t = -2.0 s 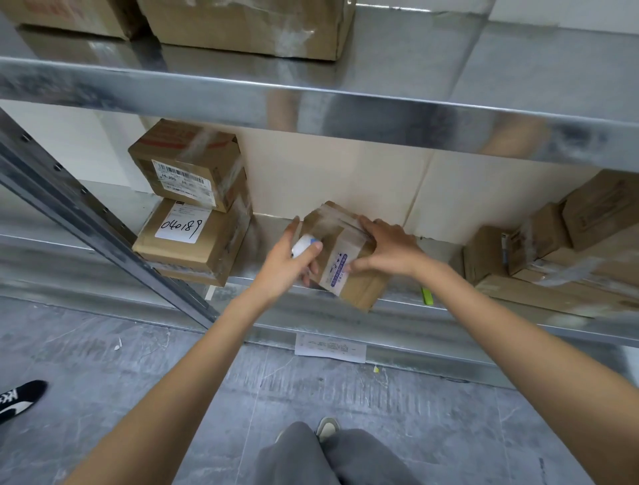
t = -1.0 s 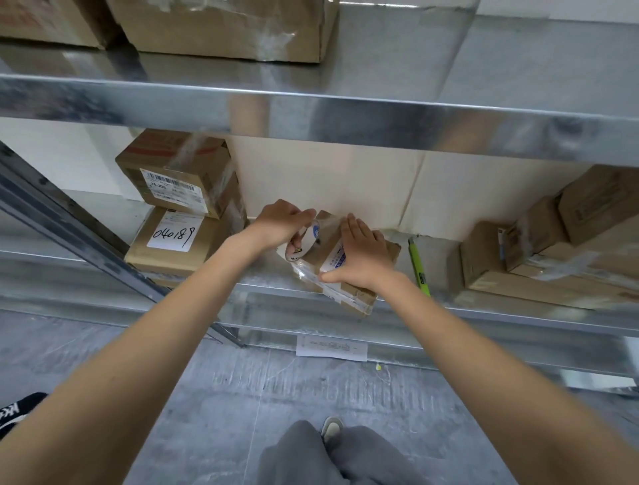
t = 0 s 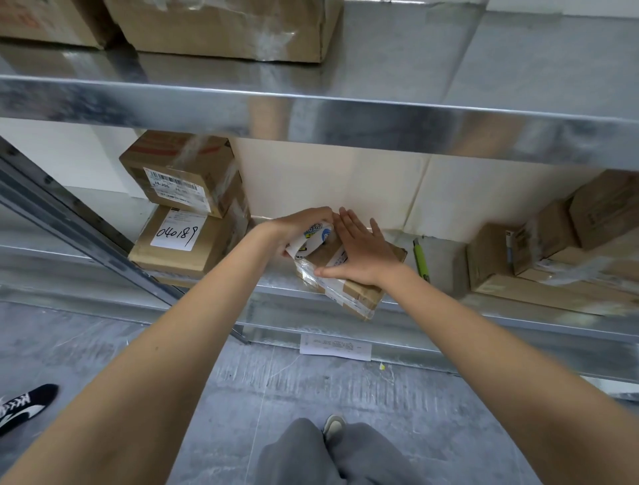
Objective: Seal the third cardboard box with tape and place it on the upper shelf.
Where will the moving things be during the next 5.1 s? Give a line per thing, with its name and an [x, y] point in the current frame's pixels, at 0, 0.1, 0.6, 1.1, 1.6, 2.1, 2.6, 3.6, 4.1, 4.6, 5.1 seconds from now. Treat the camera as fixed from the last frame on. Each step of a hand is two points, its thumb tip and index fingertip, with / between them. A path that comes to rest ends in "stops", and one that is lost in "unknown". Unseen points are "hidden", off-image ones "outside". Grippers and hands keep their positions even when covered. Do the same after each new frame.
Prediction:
roll of clear tape: [310, 239] [311, 241] [311, 242] [312, 242] [310, 242] [309, 244] [315, 244] [343, 245] [322, 232] [310, 230] [256, 249]
green utility knife: [420, 260] [420, 260] [422, 260] [371, 225] [353, 230] [415, 251] [420, 279] stops
left hand: [334, 222]/[330, 236] [333, 223]/[328, 238] [336, 220]/[329, 235] [339, 221]/[332, 240] [337, 220]/[332, 240] [333, 219]/[325, 238] [322, 223]/[332, 221] [350, 245]/[353, 243] [341, 236]/[331, 236] [316, 226]/[312, 224] [275, 255]/[266, 248]
right hand: [314, 270]/[336, 211] [313, 272]/[337, 211] [416, 277]/[432, 274] [374, 227]/[363, 220] [357, 232]/[346, 233] [429, 256]/[427, 259] [374, 209]/[368, 204] [345, 220]/[345, 214] [337, 224]/[341, 228] [321, 220]/[325, 221] [302, 265]/[339, 207]

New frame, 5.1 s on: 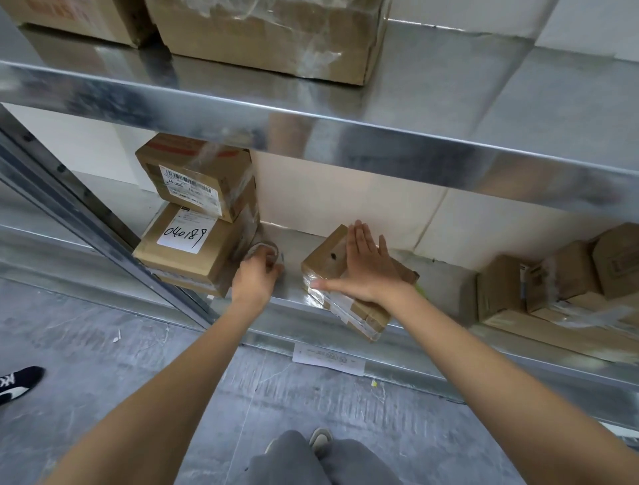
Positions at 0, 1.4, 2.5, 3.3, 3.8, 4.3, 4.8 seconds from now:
cardboard box with white and blue printed tape: [355, 281] [364, 278] [361, 285] [367, 284] [368, 285] [354, 278] [357, 273]
left hand: [282, 265]/[273, 257] [315, 253]/[332, 251] [325, 240]/[333, 247] [321, 242]/[330, 245] [312, 230]/[328, 240] [314, 244]/[327, 250] [310, 248]/[328, 256]
right hand: [311, 280]/[353, 223] [337, 288]/[322, 269] [379, 244]/[400, 230] [341, 324]/[337, 285] [389, 273]/[414, 252] [345, 237]/[353, 210] [320, 307]/[319, 271]

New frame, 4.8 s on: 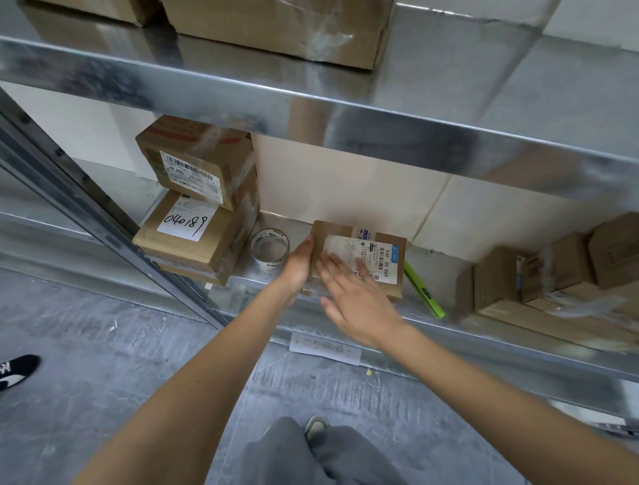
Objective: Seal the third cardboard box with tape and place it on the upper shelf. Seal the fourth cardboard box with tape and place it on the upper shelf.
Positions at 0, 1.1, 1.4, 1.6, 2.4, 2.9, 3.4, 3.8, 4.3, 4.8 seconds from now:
cardboard box with white and blue printed tape: [357, 262] [354, 271] [361, 271] [362, 269] [357, 261] [373, 250] [469, 165] [559, 35] [523, 16] [558, 21]
left hand: [310, 237]/[328, 246] [320, 226]/[341, 244] [319, 227]/[339, 236] [318, 227]/[336, 236] [303, 234]/[320, 246] [278, 237]/[309, 245] [100, 109]/[309, 122] [447, 74]/outside [271, 159]/[275, 124] [108, 169]/[97, 156]
right hand: [320, 295]/[319, 260] [383, 232]/[414, 229] [327, 232]/[332, 209] [325, 251]/[330, 225] [401, 255]/[411, 249] [450, 289]/[455, 272] unknown

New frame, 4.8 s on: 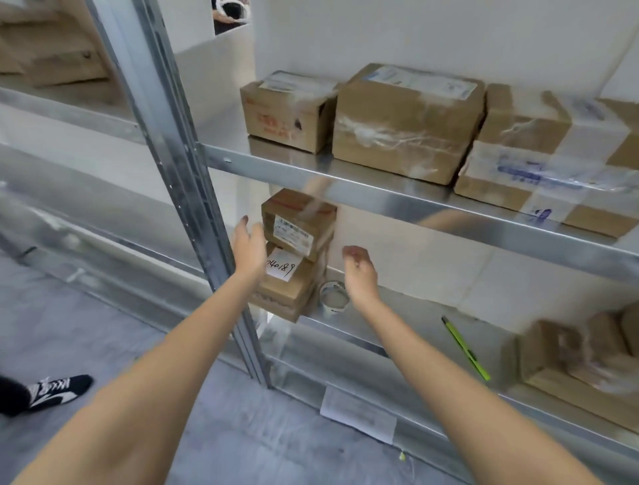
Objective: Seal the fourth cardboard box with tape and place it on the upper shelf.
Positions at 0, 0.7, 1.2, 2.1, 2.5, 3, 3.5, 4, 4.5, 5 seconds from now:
roll of clear tape: [334, 297] [334, 297] [334, 297] [334, 297] [334, 297] [334, 297] [330, 307] [365, 287] [406, 301] [418, 306]
small cardboard box with red stripe: [299, 223] [318, 231] [409, 307] [405, 313] [413, 300] [404, 312] [401, 310] [408, 307] stops
left hand: [256, 224]/[245, 215] [281, 202]/[295, 215] [386, 291]/[391, 292] [379, 299]/[383, 296] [379, 271]/[385, 277] [375, 300]/[375, 295] [332, 317]/[337, 315] [375, 282]/[372, 283] [418, 294]/[411, 305] [426, 306]/[428, 314]
right hand: [345, 249]/[346, 250] [352, 219]/[351, 226] [441, 304]/[430, 307] [428, 316]/[431, 317] [458, 290]/[450, 305] [429, 319]/[438, 321] [427, 317]/[433, 316] [400, 292]/[409, 273] [419, 288]/[417, 286] [423, 288]/[423, 287]

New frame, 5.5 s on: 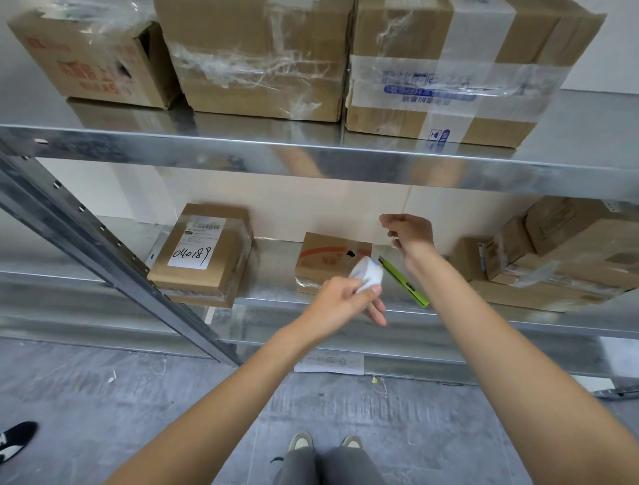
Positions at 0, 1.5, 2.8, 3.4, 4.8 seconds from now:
roll of clear tape: [365, 276] [338, 304] [307, 299] [305, 299] [352, 263]
small cardboard box with red stripe: [329, 264] [331, 262] [326, 257] [328, 257] [344, 261]
left hand: [378, 287]/[382, 311] [341, 299]/[334, 291] [306, 289]/[314, 254] [305, 290]/[315, 255] [334, 269]/[331, 258]
right hand: [380, 221]/[382, 221] [354, 246]/[355, 246] [322, 295]/[349, 245] [339, 294]/[320, 270] [340, 289]/[366, 265]

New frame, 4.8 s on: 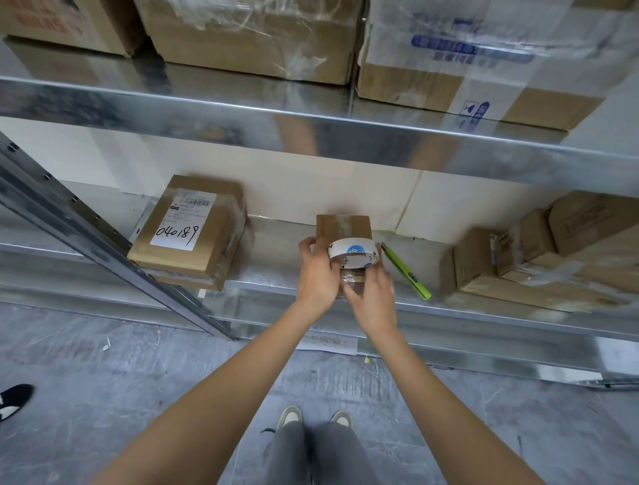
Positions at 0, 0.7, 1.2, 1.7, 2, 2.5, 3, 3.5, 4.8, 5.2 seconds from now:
roll of clear tape: [352, 253] [299, 258] [293, 264] [292, 264] [292, 265] [290, 268] [302, 258] [352, 245] [284, 255] [283, 252]
left hand: [332, 257]/[330, 244] [271, 263]/[278, 246] [286, 268]/[274, 258] [311, 271]/[314, 272] [311, 271]/[314, 271] [311, 275]/[315, 274] [302, 261]/[308, 265] [336, 243]/[324, 230] [268, 257]/[264, 243] [298, 260]/[298, 263]
right hand: [337, 279]/[367, 253] [332, 277]/[374, 244] [331, 278]/[375, 246] [315, 280]/[375, 245] [314, 278]/[359, 250] [311, 293]/[322, 258] [319, 274]/[378, 245] [328, 262]/[341, 249] [328, 262]/[353, 246] [323, 270]/[362, 243]

